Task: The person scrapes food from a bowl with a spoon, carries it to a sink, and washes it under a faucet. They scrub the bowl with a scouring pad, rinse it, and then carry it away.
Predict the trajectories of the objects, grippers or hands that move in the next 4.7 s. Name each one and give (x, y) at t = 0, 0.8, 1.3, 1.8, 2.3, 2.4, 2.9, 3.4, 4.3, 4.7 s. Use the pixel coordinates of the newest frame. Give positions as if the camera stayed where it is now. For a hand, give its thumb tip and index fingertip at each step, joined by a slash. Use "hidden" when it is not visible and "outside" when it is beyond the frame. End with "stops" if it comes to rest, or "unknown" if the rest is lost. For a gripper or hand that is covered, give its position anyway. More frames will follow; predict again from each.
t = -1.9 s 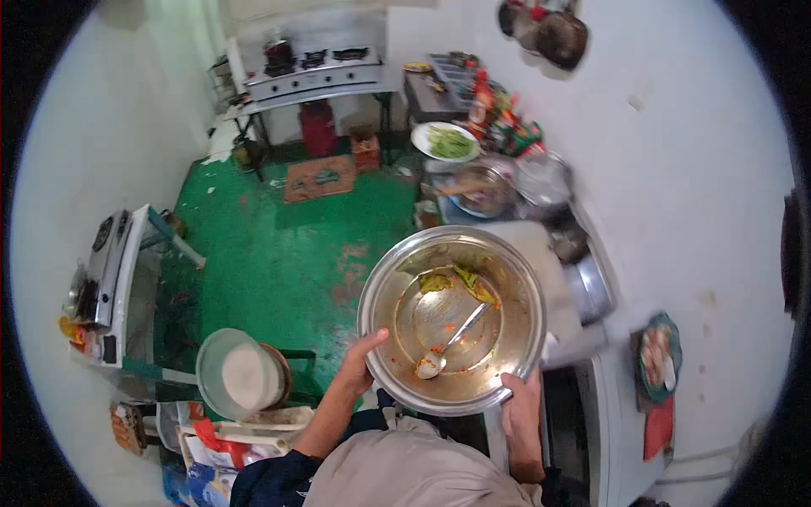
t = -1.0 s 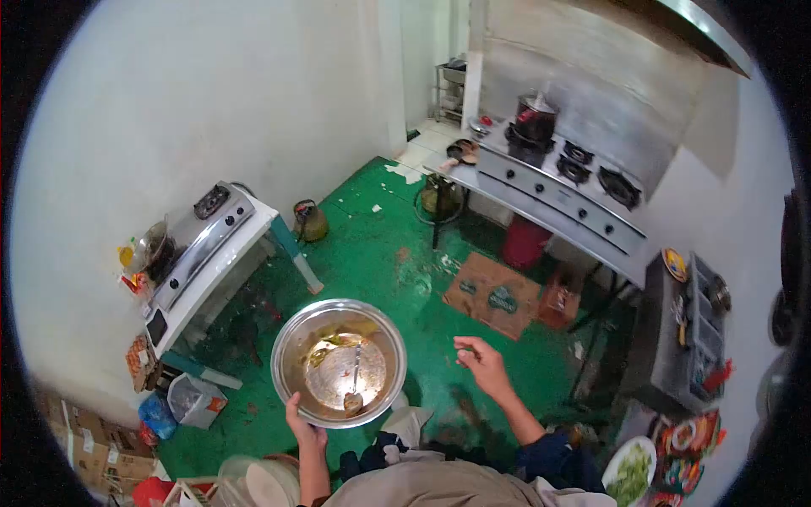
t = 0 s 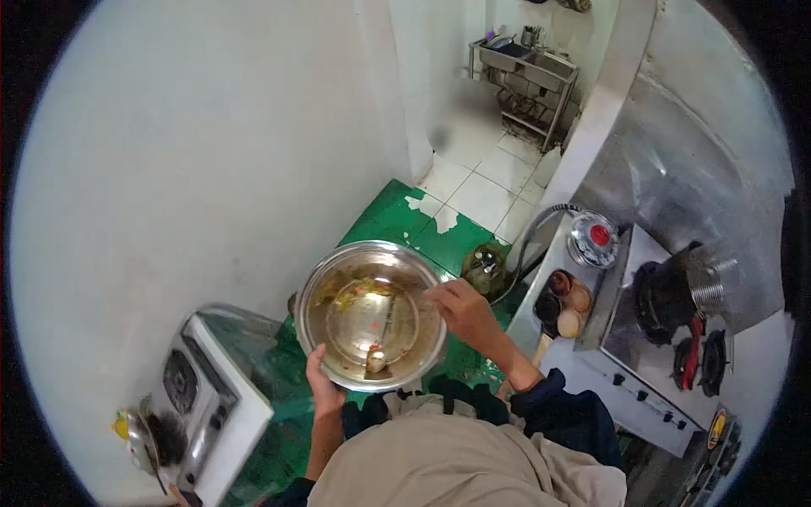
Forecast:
steel bowl: (371, 316) (478, 224) (462, 214) (533, 264) (632, 325) (642, 334) (618, 359) (591, 354) stops
metal spoon: (379, 346) (450, 225) (433, 210) (502, 271) (607, 319) (628, 335) hidden hidden hidden hidden
green leafy food scraps: (354, 292) (501, 211) (491, 208) (559, 264) (648, 322) (655, 326) (620, 347) hidden hidden hidden
left hand: (320, 348)/(332, 336) (437, 185)/(449, 202) (444, 175)/(455, 197) (529, 223)/(530, 244) (622, 283)/(617, 297) (630, 295)/(625, 308) (605, 340)/(602, 343) (589, 331)/(585, 331) (590, 315)/(586, 318) (598, 319)/(592, 318)
right hand: (441, 310)/(436, 297) (471, 229)/(473, 224) (452, 220)/(460, 220) (515, 288)/(526, 280) (614, 343)/(620, 334) (632, 356)/(636, 345) (611, 364)/(614, 360) (600, 359)/(601, 356) (609, 344)/(610, 342) (595, 348)/(596, 346)

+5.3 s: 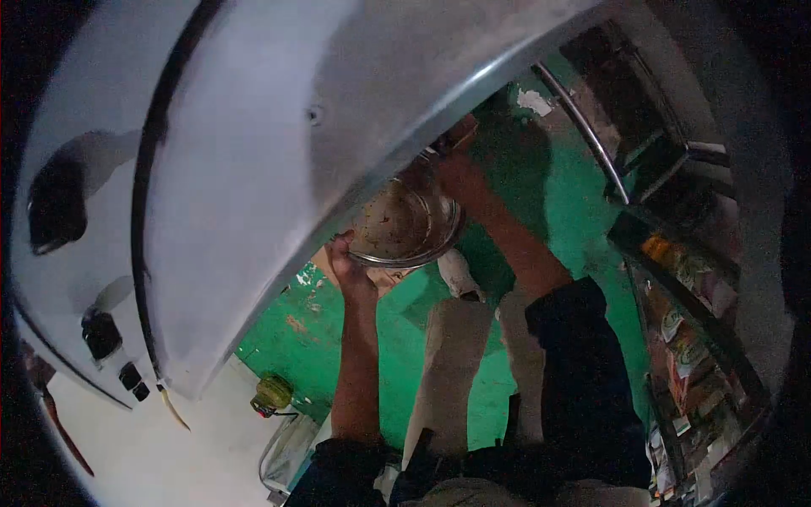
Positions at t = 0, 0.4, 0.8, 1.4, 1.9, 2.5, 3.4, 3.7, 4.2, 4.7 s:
steel bowl: (403, 218) (419, 330) outside outside (174, 458) (101, 365) (58, 230) (53, 187) (61, 155) (73, 153)
metal spoon: hidden hidden outside outside (152, 464) (94, 367) (53, 235) (50, 191) (57, 156) (70, 151)
left hand: (345, 237)/(345, 224) (369, 383)/(378, 368) outside outside (188, 481)/(187, 473) (106, 384)/(107, 377) (57, 251)/(59, 246) (50, 204)/(51, 202) (57, 171)/(59, 169) (69, 168)/(71, 167)
right hand: (429, 176)/(425, 169) (433, 364)/(435, 348) outside outside (152, 461)/(149, 461) (97, 370)/(93, 365) (54, 236)/(52, 232) (34, 198)/(34, 194) (39, 156)/(40, 154) (52, 159)/(53, 156)

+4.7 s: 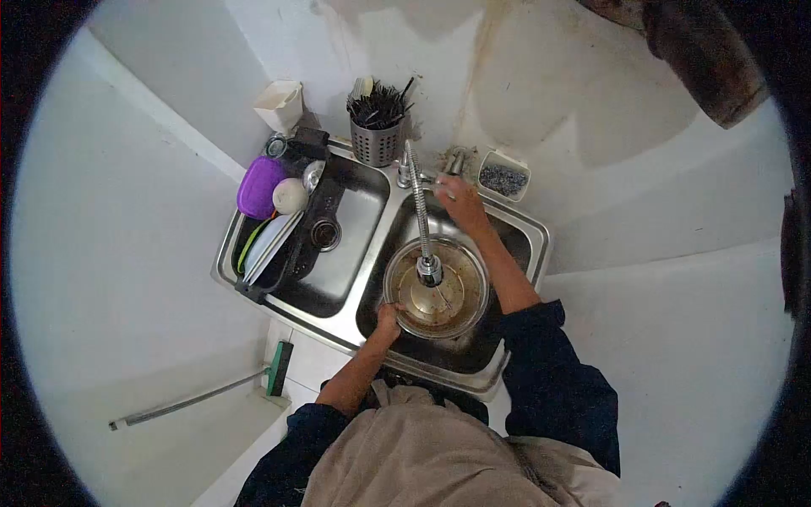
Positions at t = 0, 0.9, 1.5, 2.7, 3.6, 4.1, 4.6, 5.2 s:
steel wool scouring pad: (503, 180) (503, 180) (503, 180) (503, 180) (497, 178) (519, 197) (494, 258) (493, 293)
left hand: (401, 306)/(402, 298) (394, 313)/(380, 301) (389, 308)/(394, 300) (401, 302)/(404, 294) (403, 298)/(410, 304) (393, 305)/(397, 306) (394, 304)/(398, 307) (427, 288)/(427, 286)
right hand: (436, 197)/(442, 179) (437, 296)/(434, 293) (429, 298)/(418, 299) (436, 303)/(432, 302) (509, 180)/(511, 175) (525, 212)/(534, 203) (498, 266)/(506, 261) (500, 295)/(506, 290)

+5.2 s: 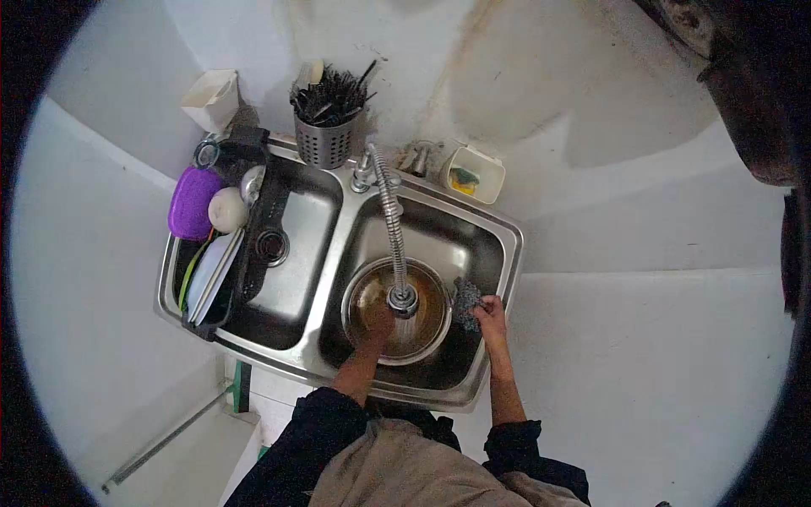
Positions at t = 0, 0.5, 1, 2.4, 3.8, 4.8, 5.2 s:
steel wool scouring pad: (466, 304) hidden hidden hidden (454, 292) stops
green and yellow sponge: (465, 177) (461, 178) (467, 169) (461, 284) (434, 338) (431, 335) (466, 331)
left hand: (390, 299)/(389, 296) (397, 302)/(396, 297) (404, 300)/(402, 294) (399, 314)/(396, 313) (429, 350)/(429, 348) (424, 356)/(425, 352) (417, 345)/(418, 345)
right hand: (475, 307)/(480, 301) (471, 181)/(469, 174) (468, 170)/(465, 164) (465, 284)/(470, 275) (447, 342)/(451, 335) (443, 338)/(445, 331) (474, 337)/(471, 332)

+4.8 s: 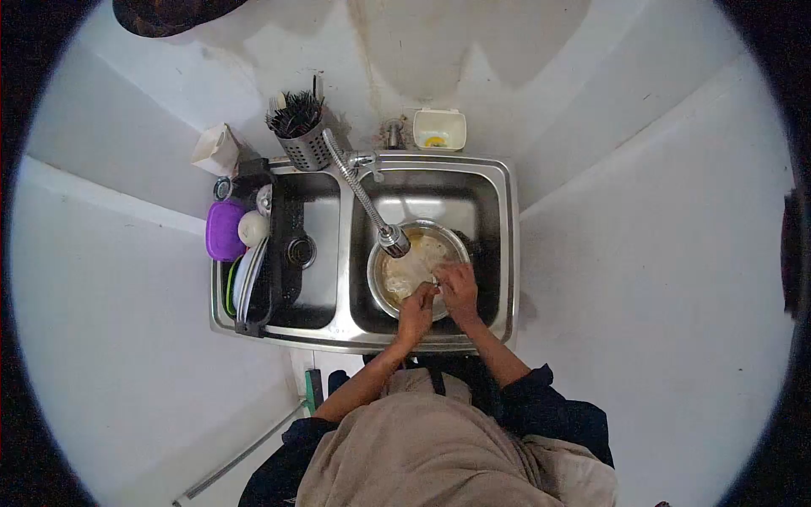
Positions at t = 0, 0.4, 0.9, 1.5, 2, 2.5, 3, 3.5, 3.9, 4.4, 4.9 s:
metal spoon: (435, 281) (437, 275) (440, 279) (434, 279) (433, 261) (402, 283) (402, 287) (409, 283) (418, 292) hidden hidden
green and yellow sponge: (441, 275) (475, 265) (453, 275) (453, 265) (442, 295) (466, 275) (442, 138) stops
left hand: (435, 292)/(436, 290) (429, 286)/(432, 287) (434, 295)/(436, 293) (429, 294)/(432, 294) (432, 270)/(440, 268) (394, 266)/(397, 268) (403, 280)/(407, 281) (413, 286)/(416, 280) stops
right hand: (446, 270)/(447, 264) (477, 264)/(475, 262) (449, 280)/(446, 275) (452, 269)/(451, 265) (437, 290)/(437, 294) (465, 271)/(463, 273) (444, 133)/(448, 133) (406, 285)/(412, 279) (415, 275)/(421, 269) (416, 284)/(423, 274) (411, 281)/(415, 274)

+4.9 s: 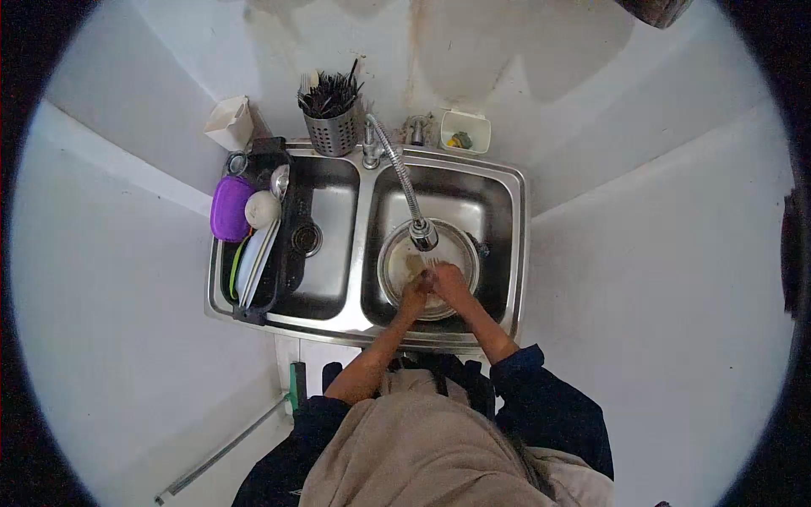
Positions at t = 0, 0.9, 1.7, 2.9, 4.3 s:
metal spoon: hidden hidden (431, 278) (467, 239) hidden
left hand: (430, 281)/(432, 279) (443, 287)/(439, 280) (433, 283)/(423, 271) (427, 286)/(425, 284) (410, 298)/(410, 293)
right hand: (426, 277)/(430, 271) (436, 272)/(438, 257) (430, 268)/(434, 266) (503, 226)/(499, 217) (307, 98)/(300, 72)

